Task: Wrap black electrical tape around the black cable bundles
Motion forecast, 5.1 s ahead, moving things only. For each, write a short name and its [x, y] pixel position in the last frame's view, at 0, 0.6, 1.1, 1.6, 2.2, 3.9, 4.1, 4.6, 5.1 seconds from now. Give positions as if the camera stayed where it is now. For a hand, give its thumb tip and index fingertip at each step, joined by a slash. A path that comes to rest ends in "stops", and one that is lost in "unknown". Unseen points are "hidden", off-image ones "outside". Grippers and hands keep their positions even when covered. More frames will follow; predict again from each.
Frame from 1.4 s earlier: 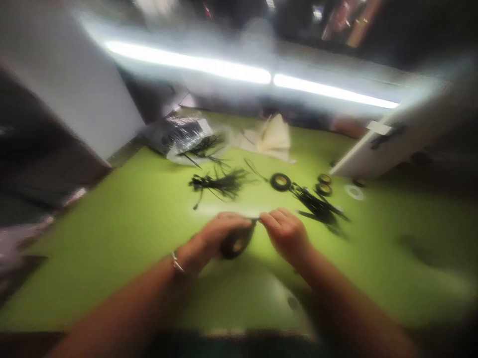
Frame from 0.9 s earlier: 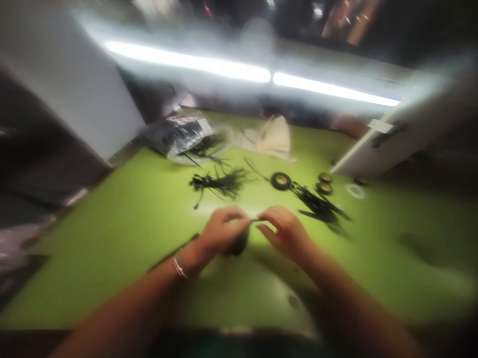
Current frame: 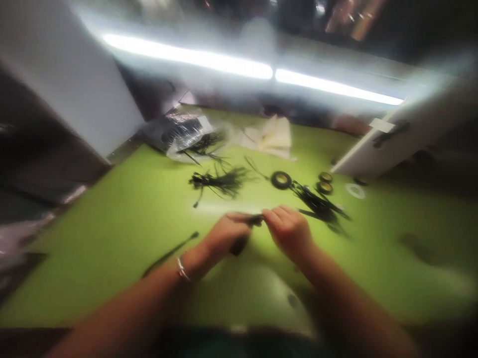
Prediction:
large black electrical tape roll: [240, 241] [238, 240] [239, 241] [240, 242] [235, 241] hidden [250, 222] [247, 240] [241, 240]
left hand: [252, 231]/[261, 225] [248, 212]/[253, 226] [256, 221]/[254, 229] [256, 225]/[258, 222] [252, 215]/[252, 224] unknown
right hand: [269, 215]/[266, 222] [261, 221]/[255, 219] [257, 227]/[253, 231] [265, 218]/[260, 222] [262, 221]/[255, 219] [259, 222]/[260, 229] [257, 223]/[261, 237] [264, 217]/[262, 221] [258, 222]/[259, 228]

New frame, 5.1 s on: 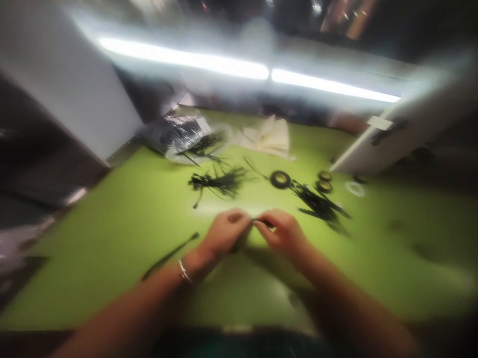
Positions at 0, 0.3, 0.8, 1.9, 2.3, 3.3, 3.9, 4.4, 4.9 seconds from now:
left hand: [255, 218]/[252, 225] [257, 220]/[256, 226] [256, 222]/[253, 224] [255, 221]/[250, 204] [256, 223]/[257, 222] [256, 219]/[255, 222] [250, 223]/[253, 227] [254, 221]/[254, 218] [255, 223]/[254, 228]
right hand: [257, 222]/[258, 228] [257, 223]/[261, 237] [265, 218]/[261, 222] [264, 216]/[262, 219] [264, 216]/[263, 216] [263, 218]/[258, 219] [256, 227]/[255, 229] [260, 221]/[259, 226] [266, 216]/[259, 214]

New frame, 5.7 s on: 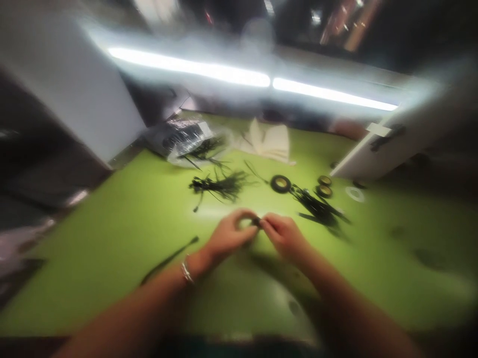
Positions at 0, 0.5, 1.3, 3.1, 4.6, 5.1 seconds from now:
large black electrical tape roll: [243, 242] [243, 240] [235, 250] hidden [250, 271] [252, 272]
folded black cable bundle: [258, 222] [258, 219] [251, 227] hidden hidden [257, 225]
right hand: [261, 223]/[267, 235] [260, 218]/[265, 233] [254, 234]/[252, 238] [329, 352]/[319, 342] [255, 243]/[246, 224] [262, 230]/[261, 240]

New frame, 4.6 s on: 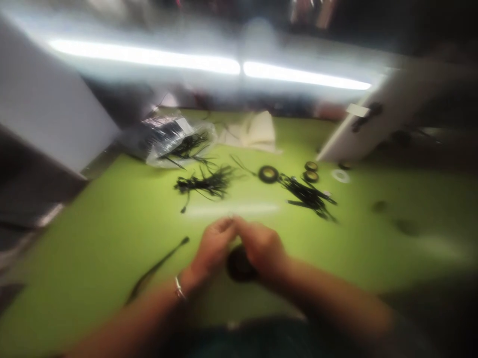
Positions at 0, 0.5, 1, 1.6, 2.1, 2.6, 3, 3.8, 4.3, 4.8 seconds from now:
large black electrical tape roll: [241, 264] [243, 263] [243, 263] [243, 263] [243, 263] [243, 263] [243, 263] [243, 263] [246, 248] [247, 230]
folded black cable bundle: hidden [244, 219] [297, 186] hidden hidden hidden hidden hidden hidden hidden
thin black cable bundle: hidden hidden hidden hidden [219, 205] [222, 204] [239, 221] [241, 221] [236, 220] [234, 218]
left hand: [239, 222]/[241, 226] [246, 224]/[250, 218] [231, 212]/[232, 214] [189, 202]/[182, 208] [222, 207]/[218, 212] [222, 206]/[219, 206] [242, 221]/[241, 221] [241, 224]/[239, 227] [244, 227]/[242, 232] [247, 226]/[249, 219]
right hand: [244, 236]/[233, 219] [250, 223]/[250, 232] [297, 188]/[294, 185] [267, 212]/[265, 215] [247, 221]/[241, 217] [245, 222]/[238, 220] [247, 225]/[240, 226] [256, 223]/[256, 223] [252, 239]/[259, 242] [252, 221]/[249, 222]

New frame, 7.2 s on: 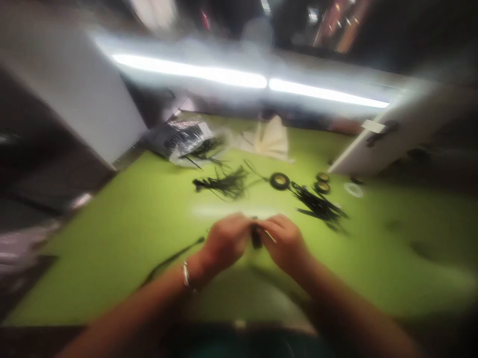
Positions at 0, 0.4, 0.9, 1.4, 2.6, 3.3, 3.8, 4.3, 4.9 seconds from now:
large black electrical tape roll: [256, 236] [259, 242] [263, 245] [254, 251] [258, 265] [260, 253] [256, 251] [260, 261] [256, 250]
thin black cable bundle: [254, 222] [256, 228] [261, 229] [263, 232] [260, 234] [259, 231] stops
left hand: [249, 229]/[256, 231] [254, 231]/[258, 236] [261, 239]/[264, 232] [260, 246]/[262, 241] [258, 233]/[258, 239] [258, 234]/[259, 236] [261, 233]/[262, 237] [259, 231]/[256, 241] [254, 231]/[256, 237]
right hand: [261, 230]/[254, 227] [261, 235]/[261, 239] [267, 233]/[266, 241] [266, 230]/[267, 238] [266, 238]/[259, 241] [267, 235]/[264, 239] [267, 231]/[265, 239] [266, 232]/[265, 243] [265, 233]/[269, 244]

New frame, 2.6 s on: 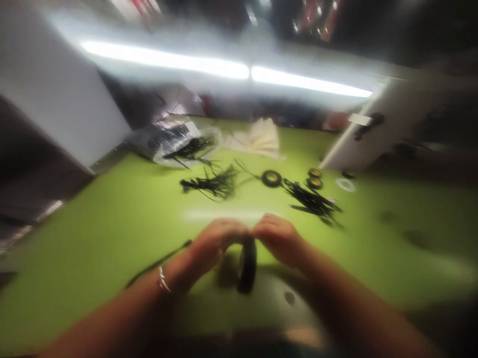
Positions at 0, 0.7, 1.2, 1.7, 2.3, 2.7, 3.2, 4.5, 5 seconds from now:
large black electrical tape roll: [247, 265] [249, 251] [245, 250] [250, 259] [246, 248] [253, 234] [237, 257] [235, 251] [234, 248]
thin black cable bundle: [250, 232] [249, 228] [249, 228] [247, 226] [248, 227] [248, 216] [236, 222] stops
left hand: [248, 230]/[248, 237] [248, 231]/[250, 234] [251, 230]/[253, 235] [249, 228]/[246, 239] [243, 229]/[247, 236] [244, 230]/[244, 229] [248, 233]/[248, 242] [252, 234]/[252, 234] [250, 228]/[245, 237]
right hand: [257, 236]/[249, 238] [257, 232]/[254, 236] [257, 228]/[256, 237] [256, 229]/[256, 241] [256, 230]/[260, 242] [263, 222]/[263, 231] [255, 228]/[256, 239] stops

